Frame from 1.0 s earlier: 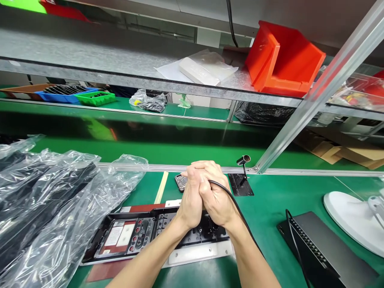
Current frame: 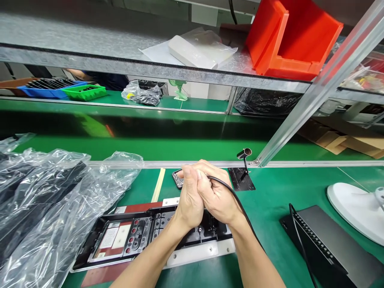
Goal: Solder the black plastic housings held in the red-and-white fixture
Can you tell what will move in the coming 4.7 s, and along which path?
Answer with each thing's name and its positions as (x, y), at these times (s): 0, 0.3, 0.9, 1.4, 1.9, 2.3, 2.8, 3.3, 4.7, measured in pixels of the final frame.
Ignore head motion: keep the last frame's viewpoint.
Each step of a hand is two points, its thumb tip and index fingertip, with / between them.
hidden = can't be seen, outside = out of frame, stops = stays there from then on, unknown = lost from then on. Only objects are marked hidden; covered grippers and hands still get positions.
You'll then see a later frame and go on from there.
right hand: (195, 171)/(181, 181) (195, 169)/(187, 186) (195, 167)/(185, 184) (197, 167)/(186, 183) (196, 168)/(186, 185) (196, 166)/(190, 185) (196, 167)/(193, 187) stops

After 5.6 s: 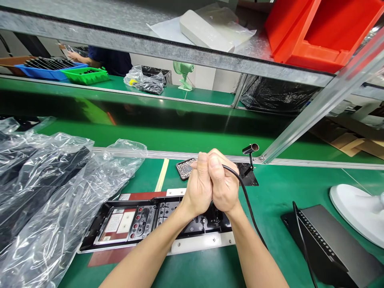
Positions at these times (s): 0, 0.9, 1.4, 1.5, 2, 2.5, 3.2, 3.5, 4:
left hand: (207, 153)/(221, 174) (204, 153)/(219, 176) (205, 152)/(219, 174) (205, 153)/(220, 173) (205, 154)/(221, 173) (204, 155)/(218, 173) (207, 157)/(215, 174) (206, 158)/(213, 175) (205, 157)/(211, 176)
right hand: (213, 158)/(201, 179) (212, 159)/(190, 169) (212, 158)/(200, 178) (212, 159)/(200, 178) (212, 159)/(201, 179) (213, 160)/(201, 179) (216, 159)/(196, 177) (215, 160)/(197, 180) (214, 160)/(202, 183)

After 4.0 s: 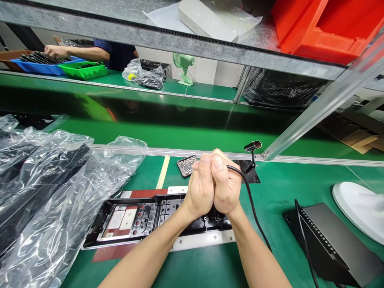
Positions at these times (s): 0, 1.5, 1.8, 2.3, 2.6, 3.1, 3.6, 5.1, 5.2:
yellow-handled soldering iron with black cord: (215, 183) (214, 183) (214, 183) (214, 184) (214, 183) (214, 183) (216, 183) (209, 190) (210, 190)
left hand: (207, 156)/(212, 175) (206, 156)/(212, 176) (206, 156)/(212, 176) (210, 157)/(214, 177) (207, 158)/(217, 176) (205, 157)/(209, 178) (208, 157)/(222, 172) (162, 205)/(160, 193) (162, 206)/(160, 193)
right hand: (216, 159)/(203, 182) (214, 160)/(209, 184) (216, 161)/(207, 183) (216, 162)/(207, 185) (216, 161)/(208, 185) (215, 161)/(206, 184) (216, 161)/(194, 171) (229, 163)/(214, 186) (231, 163)/(215, 186)

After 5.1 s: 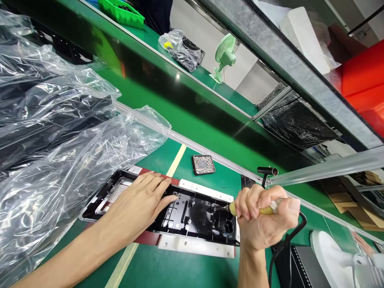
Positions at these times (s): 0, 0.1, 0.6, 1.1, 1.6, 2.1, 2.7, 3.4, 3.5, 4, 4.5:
right hand: (285, 193)/(264, 210) (286, 193)/(264, 210) (286, 194)/(264, 211) (288, 194)/(262, 210) (282, 195)/(263, 212) (288, 195)/(263, 213) (288, 197)/(263, 213) (292, 197)/(263, 214) (292, 198)/(262, 214) (291, 199)/(261, 213) (289, 199)/(260, 213)

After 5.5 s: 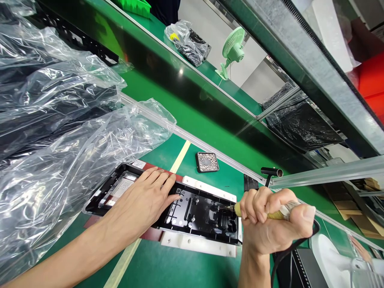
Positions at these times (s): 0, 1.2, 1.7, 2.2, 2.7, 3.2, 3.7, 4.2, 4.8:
yellow-handled soldering iron with black cord: (257, 211) (257, 211) (258, 210) (258, 212) (259, 211) (259, 213) (259, 213) (260, 213) (267, 215)
left hand: (180, 193)/(175, 178) (180, 194)/(175, 180) (179, 195)/(177, 178) (178, 195)/(182, 176) stops
right hand: (310, 203)/(272, 216) (309, 202)/(272, 215) (311, 203)/(272, 215) (308, 201)/(273, 215) (304, 199)/(275, 215) (304, 199)/(274, 217) (306, 200)/(274, 217) (309, 203)/(274, 219) (327, 213)/(289, 228)

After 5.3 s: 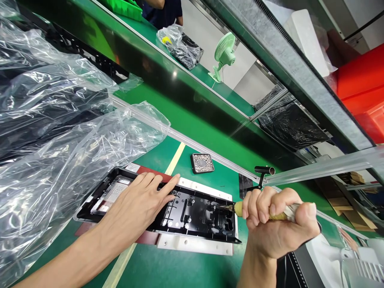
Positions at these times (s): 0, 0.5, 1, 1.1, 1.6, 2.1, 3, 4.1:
yellow-handled soldering iron with black cord: (259, 211) (252, 209) (252, 208) (252, 208) (251, 207) (254, 209) (261, 211) (237, 227)
left hand: (172, 195)/(177, 176) (171, 197)/(178, 176) (175, 203)/(185, 182) (175, 203)/(185, 182) (176, 202)/(185, 182) (176, 202)/(185, 182) (175, 201)/(185, 181) (175, 197)/(184, 181)
right hand: (312, 201)/(277, 218) (296, 195)/(265, 214) (296, 194)/(264, 213) (295, 194)/(264, 212) (293, 193)/(263, 213) (296, 203)/(270, 221) (311, 198)/(282, 215) (304, 212)/(266, 239)

